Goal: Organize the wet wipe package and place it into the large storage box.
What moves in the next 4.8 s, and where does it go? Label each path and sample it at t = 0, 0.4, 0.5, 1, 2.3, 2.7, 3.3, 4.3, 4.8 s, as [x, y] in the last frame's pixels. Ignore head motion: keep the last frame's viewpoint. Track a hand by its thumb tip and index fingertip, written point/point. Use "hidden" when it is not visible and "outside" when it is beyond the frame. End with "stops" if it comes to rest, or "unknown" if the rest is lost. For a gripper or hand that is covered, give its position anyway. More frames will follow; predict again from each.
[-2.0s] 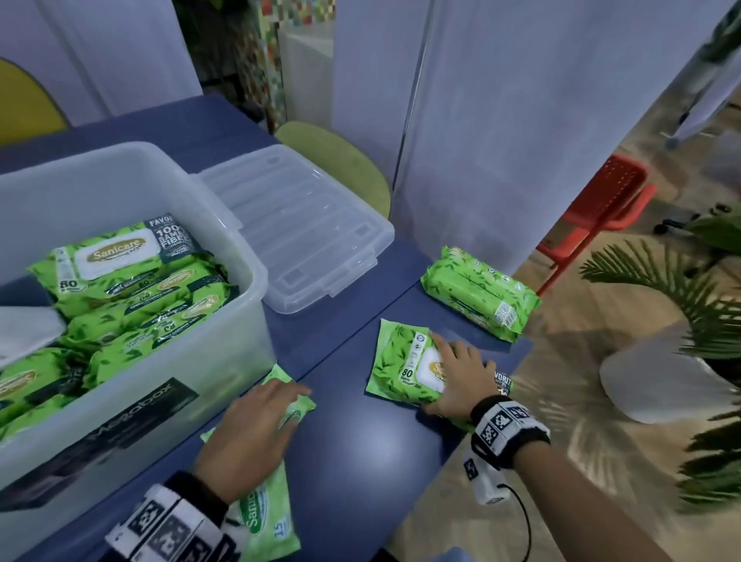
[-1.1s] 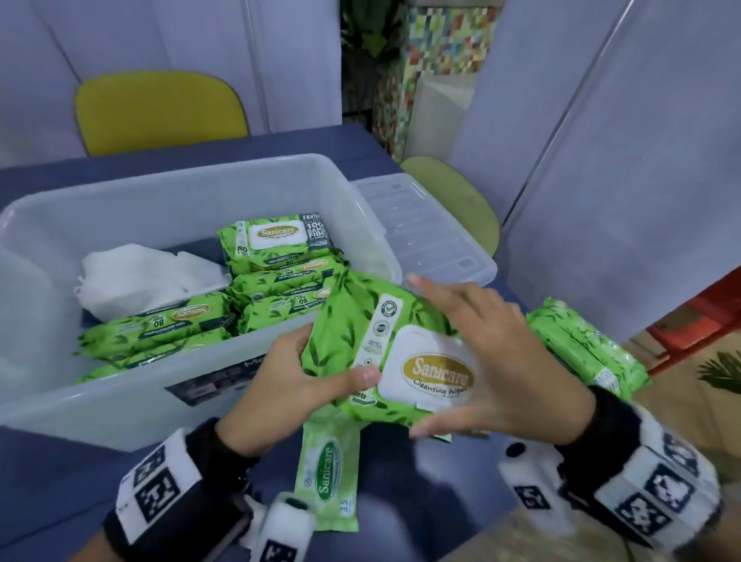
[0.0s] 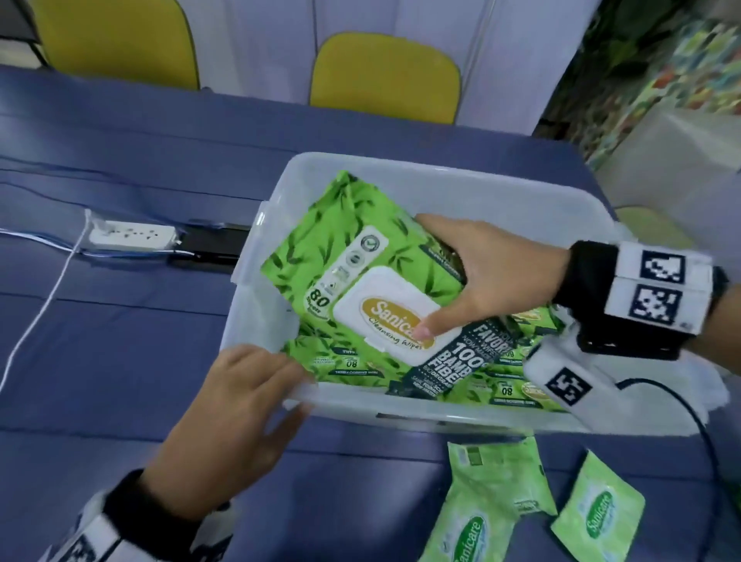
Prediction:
large green wet wipe pack: [388, 295] [357, 355] [356, 358] [344, 365] [364, 378] stops
large green wet wipe pack: outside outside outside outside outside outside outside outside [633, 392]
left hand: [312, 400]/[312, 386] [278, 382]/[308, 376] [280, 374]/[306, 371] [280, 382]/[306, 379] [290, 387]/[311, 383] unknown
right hand: [411, 336]/[397, 247] [378, 360]/[339, 310] [373, 366]/[340, 305] [355, 405]/[332, 346] [392, 314]/[339, 288] outside outside outside outside

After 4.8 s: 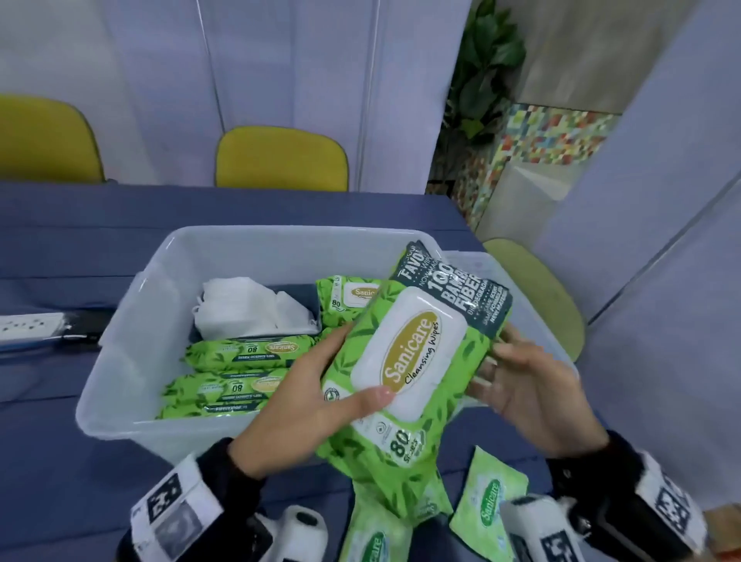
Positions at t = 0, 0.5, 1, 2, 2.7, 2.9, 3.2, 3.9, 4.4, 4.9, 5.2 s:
large green wet wipe pack: [411, 365] [351, 312] [366, 255] [365, 279] stops
small light green wipe packet: [375, 539] [375, 539] [375, 539] [375, 539] [375, 539] [375, 539] [375, 539] [350, 558] [349, 548] [343, 541] [316, 553]
small light green wipe packet: [490, 502] [490, 502] [490, 502] [490, 502] [490, 502] [490, 502] [490, 502] [492, 499] [480, 492] [435, 528] [352, 550]
small light green wipe packet: [423, 498] [423, 498] [423, 498] [423, 498] [423, 498] [423, 498] [423, 498] [423, 498] [423, 498] [423, 498] [391, 501]
left hand: [407, 397]/[388, 326] [301, 274]/[301, 234] [337, 256]/[330, 255] [352, 310]/[328, 269] [382, 339]/[396, 307] [394, 500]/[408, 460] outside/[354, 503] [356, 549]/[339, 522] [352, 535]/[339, 516] [340, 523]/[335, 500] [350, 503]/[336, 491]
right hand: [508, 374]/[468, 316] [423, 287]/[406, 268] [385, 228]/[406, 238] [388, 291]/[354, 261] [427, 346]/[417, 315] [460, 461]/[447, 435] outside/[428, 541] [453, 533]/[459, 516] [473, 489]/[516, 510] [449, 532]/[455, 523] [358, 546]/[380, 535]

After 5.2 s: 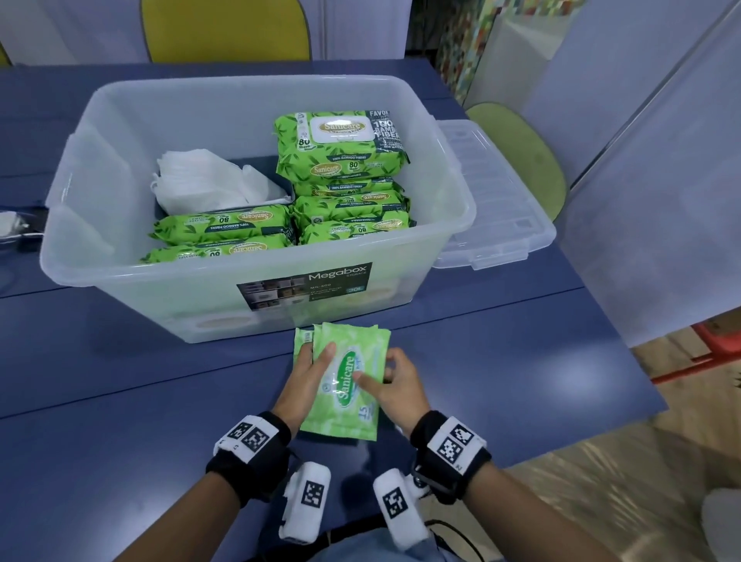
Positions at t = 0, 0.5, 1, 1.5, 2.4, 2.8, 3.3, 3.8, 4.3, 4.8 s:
small light green wipe packet: [315, 382] [267, 388] [242, 401] [256, 396] [305, 382] [321, 356] [320, 363] [326, 301] outside [189, 227]
small light green wipe packet: [347, 380] [279, 385] [255, 397] [271, 389] [311, 378] [328, 354] [326, 361] [347, 307] [265, 27] [211, 241]
small light green wipe packet: [369, 343] [336, 356] [344, 352] [317, 387] [313, 364] [328, 343] [327, 349] [348, 285] [272, 42] [218, 252]
left hand: [340, 339]/[328, 338] [278, 368]/[264, 349] [248, 380]/[237, 367] [272, 374]/[261, 351] [310, 402]/[312, 348] [299, 395]/[284, 333] [320, 382]/[306, 342] [313, 360]/[295, 275] [220, 9]/outside [219, 164]/[204, 142]
right hand: [351, 373]/[370, 364] [343, 359]/[345, 339] [325, 359]/[328, 333] [307, 399]/[301, 361] [296, 409]/[299, 331] [330, 379]/[343, 319] [326, 386]/[333, 343] [355, 355]/[358, 283] [264, 33]/outside [184, 219]/[195, 212]

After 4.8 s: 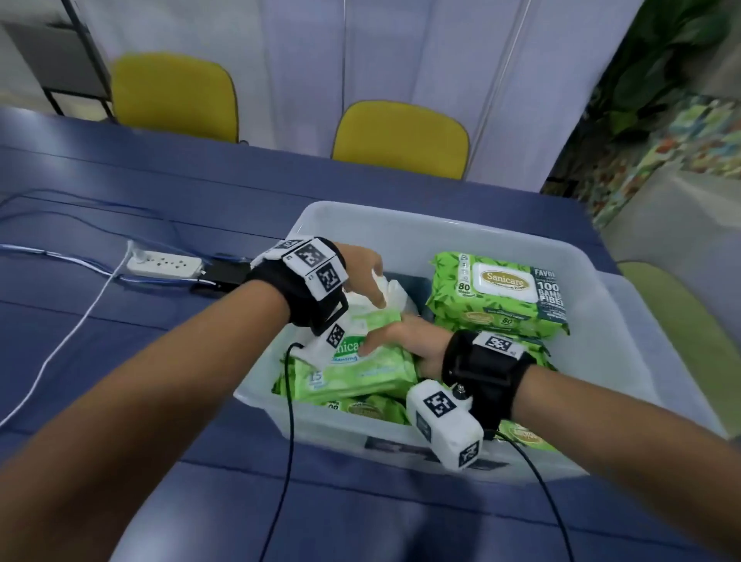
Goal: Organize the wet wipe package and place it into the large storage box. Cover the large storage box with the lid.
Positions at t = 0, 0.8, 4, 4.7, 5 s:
small light green wipe packet: [350, 365] [329, 371] hidden [338, 388] [338, 388]
small light green wipe packet: [350, 359] [329, 367] hidden [338, 385] [338, 385]
small light green wipe packet: [352, 373] [330, 378] hidden [338, 393] [338, 393]
clear plastic box lid: [654, 353] hidden outside [636, 153] [535, 151]
left hand: [388, 300]/[377, 269] [366, 332]/[376, 338] [574, 456]/[557, 354] [249, 99]/[266, 130] [212, 163]/[231, 207]
right hand: [349, 357]/[349, 333] [348, 374]/[340, 385] outside outside outside

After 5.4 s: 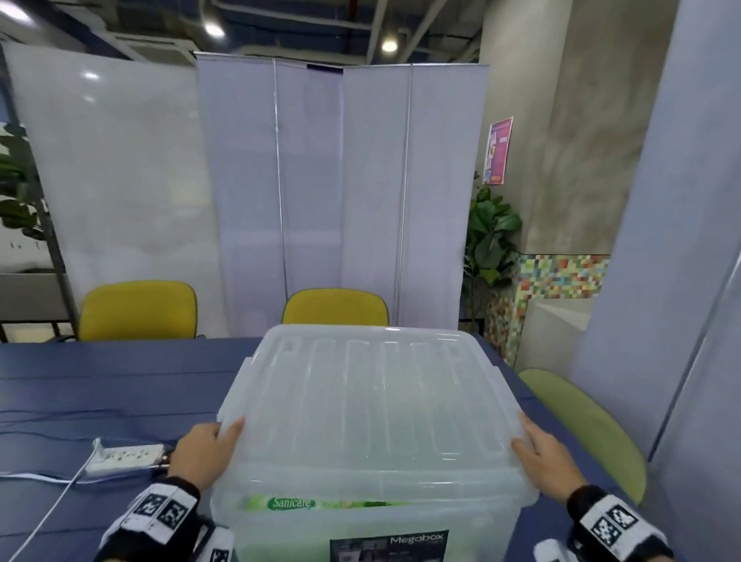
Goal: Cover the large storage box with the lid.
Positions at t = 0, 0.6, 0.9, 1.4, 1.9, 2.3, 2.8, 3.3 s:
clear plastic box lid: [373, 406] [374, 431] [369, 434] [365, 435] [365, 435] [376, 432] stops
left hand: [237, 418]/[223, 453] [239, 452]/[221, 491] [239, 457]/[224, 494] [244, 450]/[226, 491] [246, 450]/[226, 493] [247, 454]/[235, 476] [245, 455]/[224, 453] [237, 458]/[242, 437]
right hand: [511, 439]/[516, 410] [515, 454]/[509, 431] [506, 449]/[521, 450] [511, 450]/[528, 425] [508, 445]/[510, 432] [504, 451]/[503, 429] [509, 453]/[518, 421] [503, 452]/[502, 425]

